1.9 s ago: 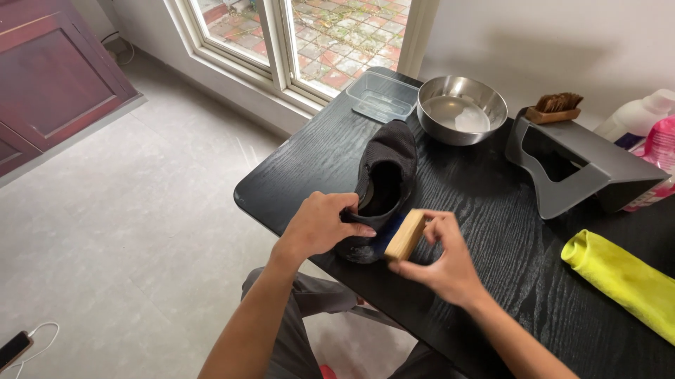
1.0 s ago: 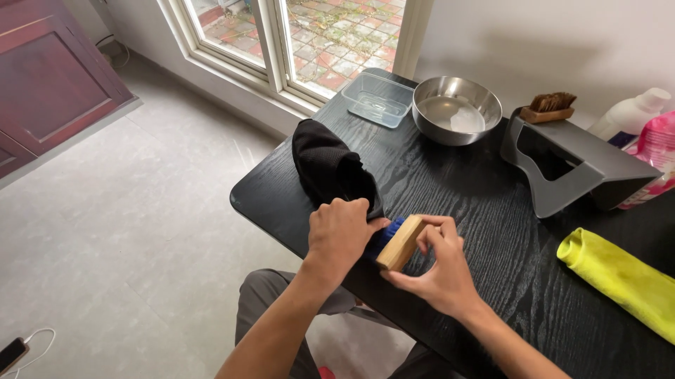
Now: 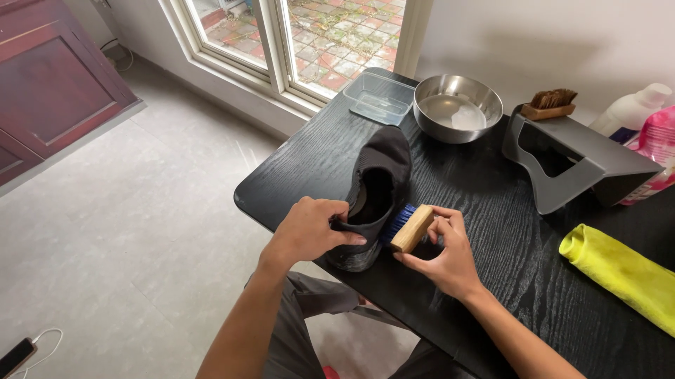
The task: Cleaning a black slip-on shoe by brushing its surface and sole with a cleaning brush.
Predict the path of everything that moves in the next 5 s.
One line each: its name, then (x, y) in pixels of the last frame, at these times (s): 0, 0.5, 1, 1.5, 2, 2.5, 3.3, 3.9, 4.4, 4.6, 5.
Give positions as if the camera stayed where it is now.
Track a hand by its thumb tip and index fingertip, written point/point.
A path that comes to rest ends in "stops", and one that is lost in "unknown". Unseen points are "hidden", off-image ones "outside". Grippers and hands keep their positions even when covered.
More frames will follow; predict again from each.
wooden brush with blue bristles: (409, 227) (406, 233) (392, 246) (410, 226) (388, 249) (403, 232) (383, 253) (410, 222) (389, 246) (397, 234) (407, 225)
right hand: (398, 260)/(436, 245) (398, 266)/(438, 250) (385, 281)/(422, 260) (395, 255)/(436, 246) (376, 286)/(417, 264) (389, 263)/(430, 248) (368, 285)/(411, 265) (397, 250)/(438, 241) (374, 280)/(416, 265) (385, 266)/(427, 253) (395, 249)/(435, 245)

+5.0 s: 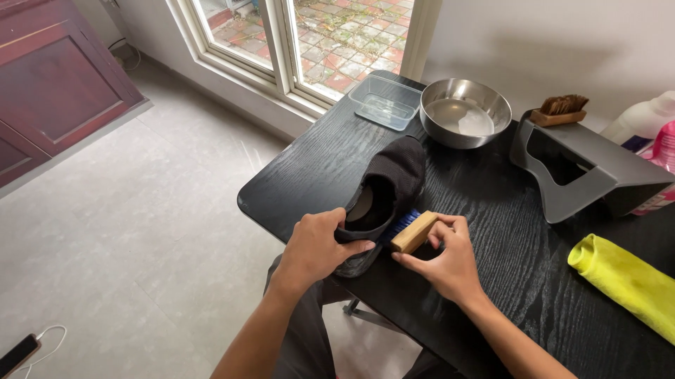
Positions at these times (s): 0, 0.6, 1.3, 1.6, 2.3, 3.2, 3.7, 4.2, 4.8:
wooden brush with blue bristles: (411, 232) (400, 244) (431, 215) (402, 241) (422, 223) (403, 238) (413, 224) (397, 242) (474, 147)
left hand: (374, 245)/(331, 239) (380, 240)/(342, 240) (367, 245)/(336, 240) (361, 246)/(333, 240) (359, 249)/(353, 232) (365, 231)/(341, 242) (360, 221)/(335, 236) (359, 219)/(337, 230) (368, 240)/(340, 249)
right hand: (398, 256)/(439, 252) (385, 277)/(426, 267) (416, 241)/(458, 237) (389, 266)/(432, 258) (404, 248)/(441, 240) (394, 267)/(411, 237) (401, 244)/(411, 215) (382, 267)/(388, 233) (462, 162)/(478, 137)

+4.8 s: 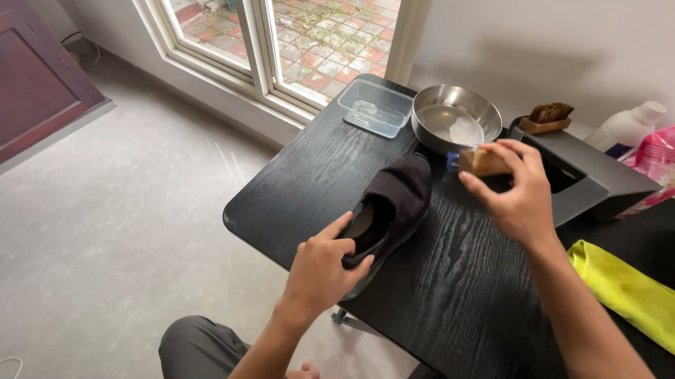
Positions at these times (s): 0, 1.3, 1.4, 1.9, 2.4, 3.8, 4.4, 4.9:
black slip-on shoe: (386, 217) (387, 208) (387, 208) (384, 213) (386, 209) (369, 217) (372, 216) (375, 218)
wooden brush with blue bristles: (477, 161) (372, 104) (372, 104) (371, 105) (390, 75) (421, 223) (423, 219) (398, 245)
left hand: (371, 259)/(341, 270) (375, 260)/(345, 261) (375, 260)/(344, 262) (376, 259)/(345, 261) (372, 262)/(346, 262) (348, 231)/(317, 246) (350, 233)/(312, 244) (353, 234)/(313, 241)
right hand: (465, 177)/(480, 151) (360, 109)/(372, 106) (360, 109)/(373, 106) (361, 110)/(373, 106) (378, 73)/(392, 69) (407, 254)/(424, 221) (407, 249)/(425, 220) (385, 280)/(402, 251)

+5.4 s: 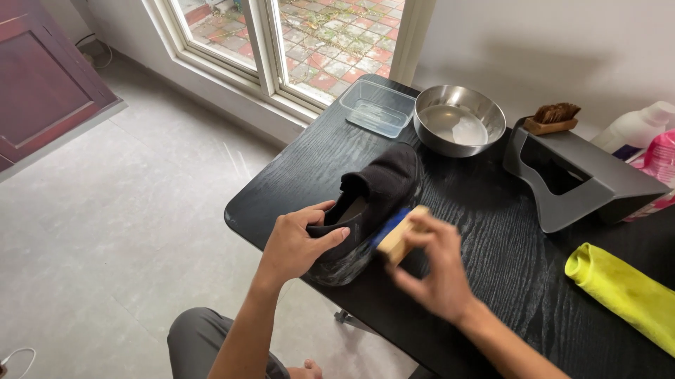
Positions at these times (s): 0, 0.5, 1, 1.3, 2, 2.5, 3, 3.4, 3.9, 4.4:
black slip-on shoe: (367, 213) (367, 211) (373, 215) (373, 217) (369, 215) (370, 216) (381, 212) (397, 214) (387, 210) (381, 204)
wooden brush with blue bristles: (401, 234) (381, 256) (395, 243) (392, 245) (393, 245) (402, 237) (385, 265) (451, 217) (418, 239) (406, 242)
left hand: (345, 231)/(306, 243) (347, 231)/(308, 241) (353, 236)/(311, 245) (352, 235)/(310, 244) (351, 230)/(313, 246) (354, 233)/(322, 249) (373, 236)/(341, 247) (370, 262)/(357, 255) (368, 237)/(349, 227) (375, 231)/(347, 247)
right hand: (390, 269)/(405, 238) (383, 297)/(388, 261) (383, 277)/(396, 242) (384, 278)/(397, 243) (384, 276)/(397, 242) (389, 265)/(403, 235) (375, 299)/(384, 264) (432, 239)/(458, 211) (398, 270)/(413, 236) (392, 266)/(406, 233)

